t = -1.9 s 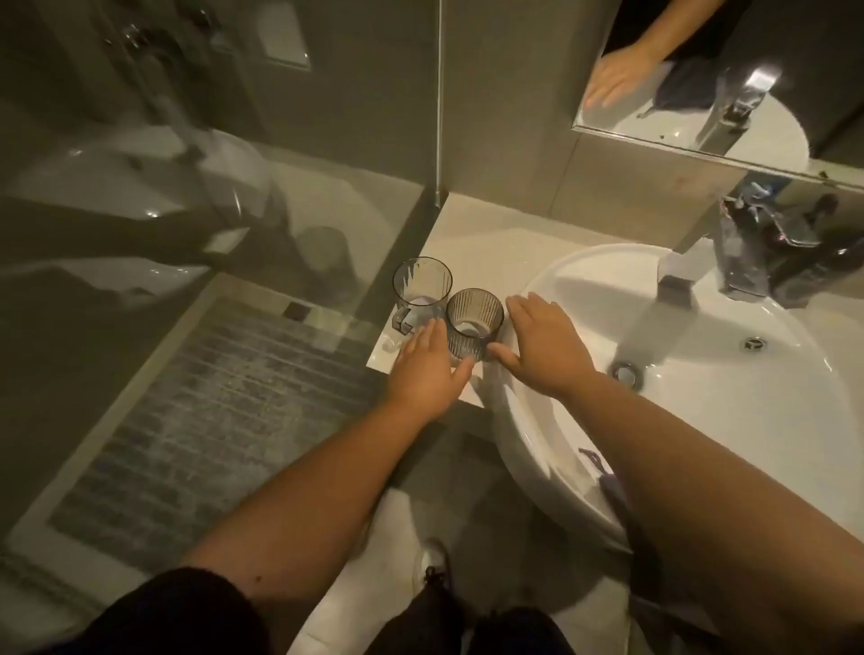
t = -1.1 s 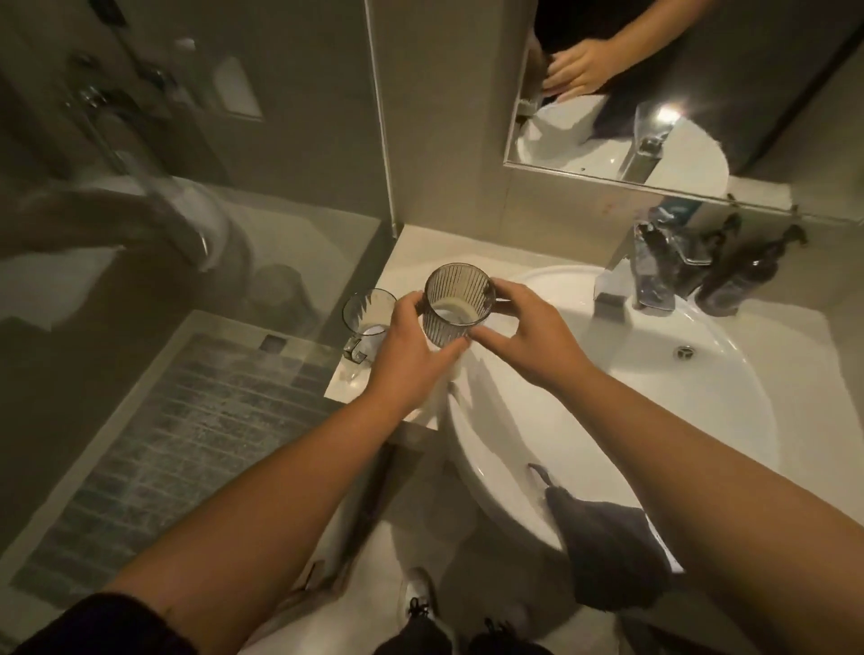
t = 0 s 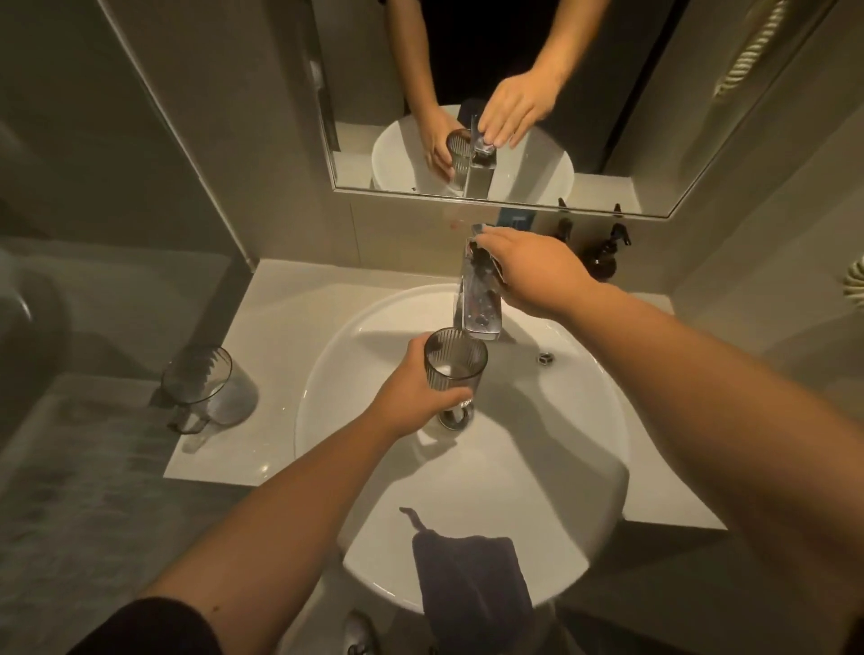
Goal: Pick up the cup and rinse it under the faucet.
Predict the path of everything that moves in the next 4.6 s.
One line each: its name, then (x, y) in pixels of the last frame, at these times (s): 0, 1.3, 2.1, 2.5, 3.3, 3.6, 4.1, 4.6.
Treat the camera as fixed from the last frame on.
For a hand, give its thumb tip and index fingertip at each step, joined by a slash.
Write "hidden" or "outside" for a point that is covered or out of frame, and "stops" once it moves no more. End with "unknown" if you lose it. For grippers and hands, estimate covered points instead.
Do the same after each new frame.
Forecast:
ribbed smoky glass tumbler: (455, 362) (473, 378) (469, 384) (445, 383) (436, 402) (440, 405) (442, 378) (471, 380)
chrome faucet lever: (486, 253) (493, 235) (491, 234) (491, 233) (491, 232) (500, 238) stops
left hand: (470, 391)/(440, 337) (483, 413)/(460, 353) (481, 414)/(456, 357) (444, 415)/(436, 363) (457, 401)/(436, 381) (444, 386)/(448, 392) (440, 352)/(453, 376) (458, 343)/(483, 349)
right hand: (493, 269)/(477, 238) (499, 240)/(472, 226) (497, 240)/(472, 225) (496, 238)/(472, 224) (497, 239)/(474, 225) (534, 265)/(529, 200) (462, 381)/(448, 377) (484, 332)/(459, 351)

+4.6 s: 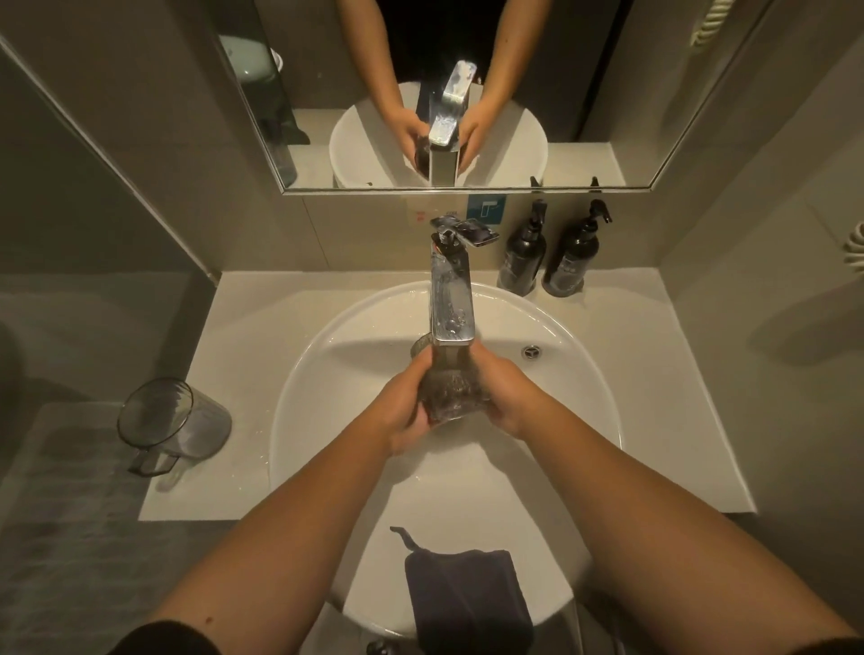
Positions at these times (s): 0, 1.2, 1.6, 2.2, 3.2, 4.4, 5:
ribbed smoky glass tumbler: (452, 386) (454, 393) (443, 379) (439, 383) (283, 398) (218, 334) (252, 351)
left hand: (434, 348)/(461, 351) (415, 347)/(445, 378) (397, 339)/(444, 353) (432, 339)/(416, 346) (324, 455)/(351, 404) (220, 362)/(197, 295) (253, 378)/(234, 327)
right hand: (461, 334)/(437, 355) (463, 350)/(442, 360) (462, 347)/(442, 353) (517, 317)/(515, 296) (429, 411)/(415, 381) (239, 361)/(239, 302) (273, 364)/(278, 332)

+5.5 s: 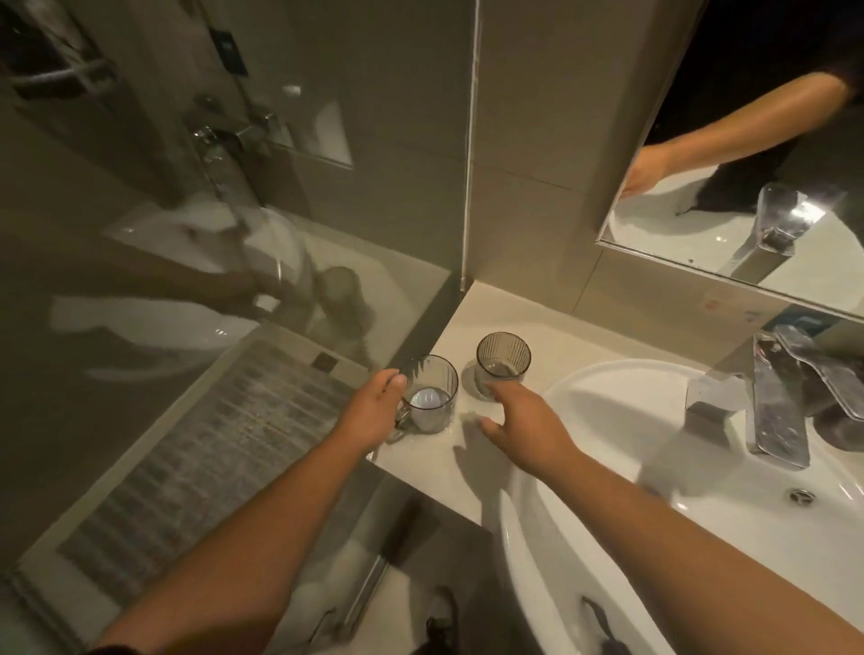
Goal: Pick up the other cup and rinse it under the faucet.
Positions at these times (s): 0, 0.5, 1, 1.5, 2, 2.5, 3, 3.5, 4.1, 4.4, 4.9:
clear glass mug with handle: (429, 394) (427, 383) (624, 470) (711, 510) (735, 491) (735, 496) (722, 515) (725, 516) (661, 471) (654, 433) (699, 495)
chrome faucet lever: (823, 370) (823, 370) (823, 370) (823, 367) (793, 334) (797, 332) (793, 333) (792, 333) (788, 334) (785, 352) (787, 352)
left hand: (403, 378)/(401, 382) (402, 375)/(419, 371) (599, 469)/(591, 497) (684, 494)/(671, 531) (699, 479)/(694, 512) (691, 481)/(689, 517) (683, 488)/(679, 525) (694, 486)/(682, 524) (625, 505)/(632, 509) (603, 471)/(620, 490) (654, 456)/(666, 486)
right hand: (475, 419)/(481, 379) (423, 413)/(450, 363) (611, 502)/(646, 449) (856, 426)/(858, 352) (831, 359)/(789, 330) (829, 359)/(781, 323) (825, 359)/(776, 319) (822, 358)/(778, 319) (823, 361)/(781, 333) (805, 390)/(794, 351) (806, 380)/(796, 358)

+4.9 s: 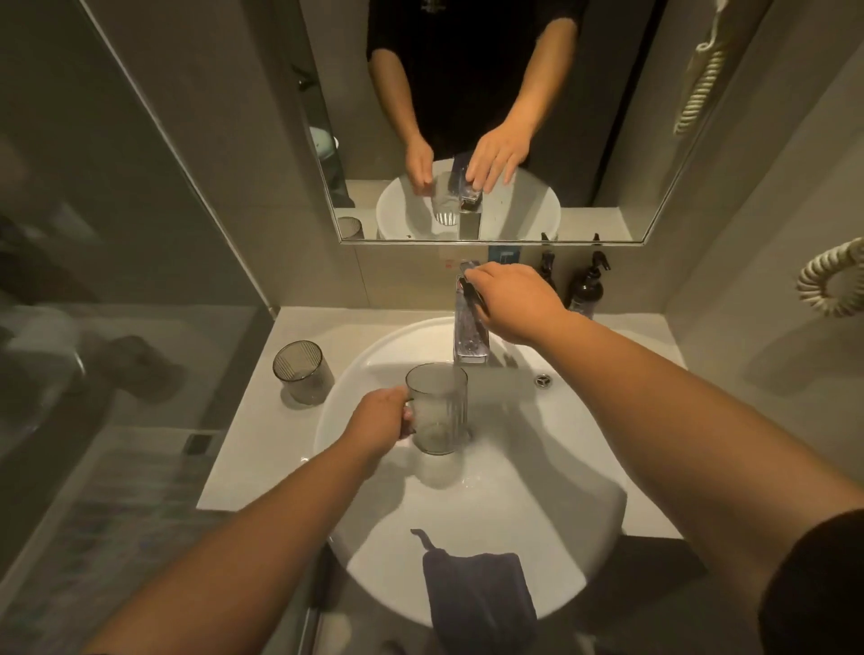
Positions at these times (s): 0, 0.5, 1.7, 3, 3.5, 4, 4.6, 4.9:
clear glass mug with handle: (437, 406) (447, 405) (473, 412) (452, 388) (456, 390) (423, 396) (397, 403) (431, 414)
left hand: (407, 392)/(412, 410) (413, 399)/(416, 410) (429, 381)/(435, 401) (415, 347)/(454, 368) (425, 352)/(455, 369) (446, 392)/(396, 352) (399, 459)/(440, 427) (448, 464)/(418, 374)
right hand: (476, 296)/(473, 283) (514, 304)/(533, 278) (498, 365)/(459, 389) (508, 362)/(498, 344) (493, 276)/(493, 251) (489, 334)/(484, 296) (517, 433)/(508, 416) (504, 446)/(500, 413)

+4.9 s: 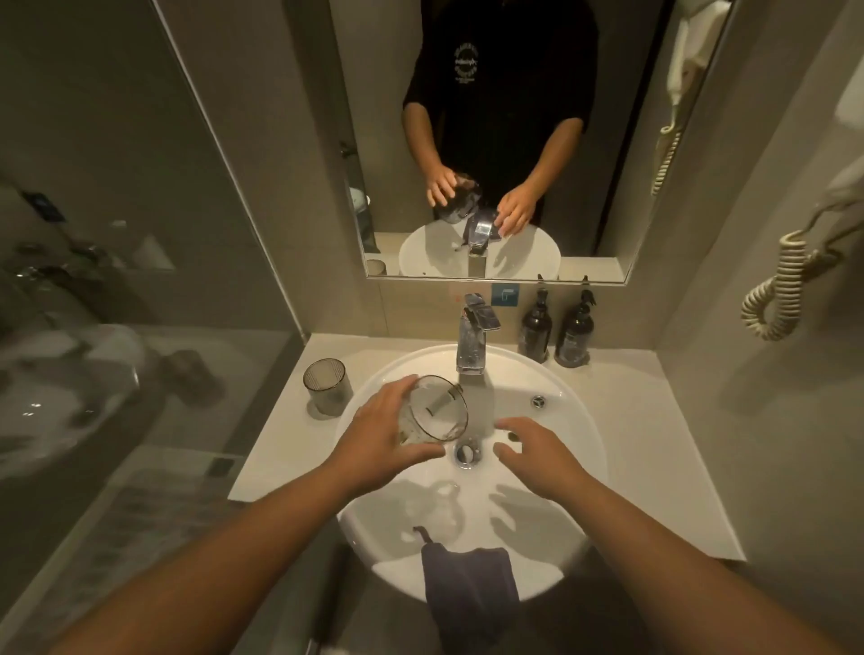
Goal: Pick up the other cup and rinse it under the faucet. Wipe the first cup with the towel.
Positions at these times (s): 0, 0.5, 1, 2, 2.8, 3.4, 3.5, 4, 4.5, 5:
clear glass mug with handle: (432, 411) (309, 449) (277, 447) (281, 444) (281, 444) (281, 444) (281, 444) (281, 444) (282, 445) (300, 458)
dark gray towel: (470, 592) (470, 592) (470, 592) (470, 592) (466, 581) (443, 581) (436, 560) (362, 443) (306, 394) (328, 408)
left hand: (443, 448)/(422, 375) (323, 475)/(293, 420) (270, 449)/(254, 433) (250, 464)/(242, 447) (440, 628)/(461, 592) (425, 587)/(425, 573) (410, 572)/(412, 551) (244, 472)/(233, 444) (253, 420)/(290, 398) (258, 440)/(278, 426)
right hand: (495, 444)/(493, 419) (315, 484)/(338, 396) (275, 472)/(279, 414) (328, 455)/(337, 426) outside/(478, 592) (453, 613)/(442, 576) (447, 585)/(440, 564) (360, 447)/(352, 439) (296, 387)/(292, 386) (307, 388)/(306, 387)

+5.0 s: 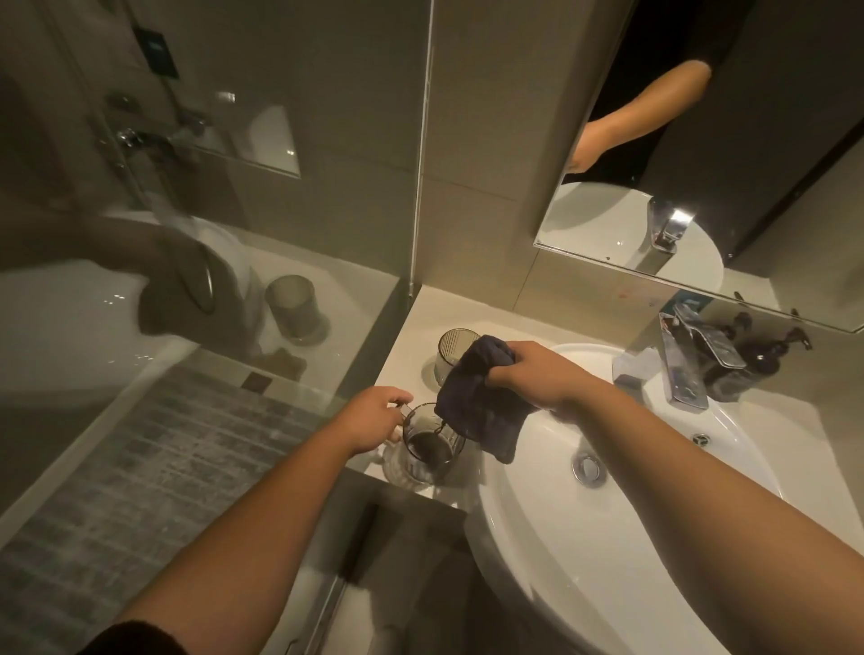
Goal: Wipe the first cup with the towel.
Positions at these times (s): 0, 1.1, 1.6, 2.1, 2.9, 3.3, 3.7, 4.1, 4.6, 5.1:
clear glass mug with handle: (429, 440) (481, 361) (532, 346) (574, 357) (599, 335) (621, 346) (664, 348) (681, 339) (691, 320) (711, 327)
dark gray towel: (483, 398) (516, 332) (549, 372) (584, 401) (649, 360) (666, 378) (729, 374) (721, 371) (731, 341) (752, 375)
left hand: (392, 412)/(409, 398) (462, 374)/(452, 393) (509, 367)/(491, 386) (542, 364)/(536, 393) (547, 276)/(574, 302) (567, 280)/(603, 307) (629, 293)/(629, 276) (663, 252)/(688, 279) (686, 273)/(695, 251) (680, 270)/(705, 251)
right hand: (490, 380)/(484, 376) (527, 344)/(511, 319) (551, 401)/(565, 394) (597, 400)/(582, 407) (630, 387)/(627, 359) (646, 414)/(639, 366) (701, 419)/(663, 363) (702, 392)/(703, 364) (691, 366)/(680, 333) (688, 386)/(698, 359)

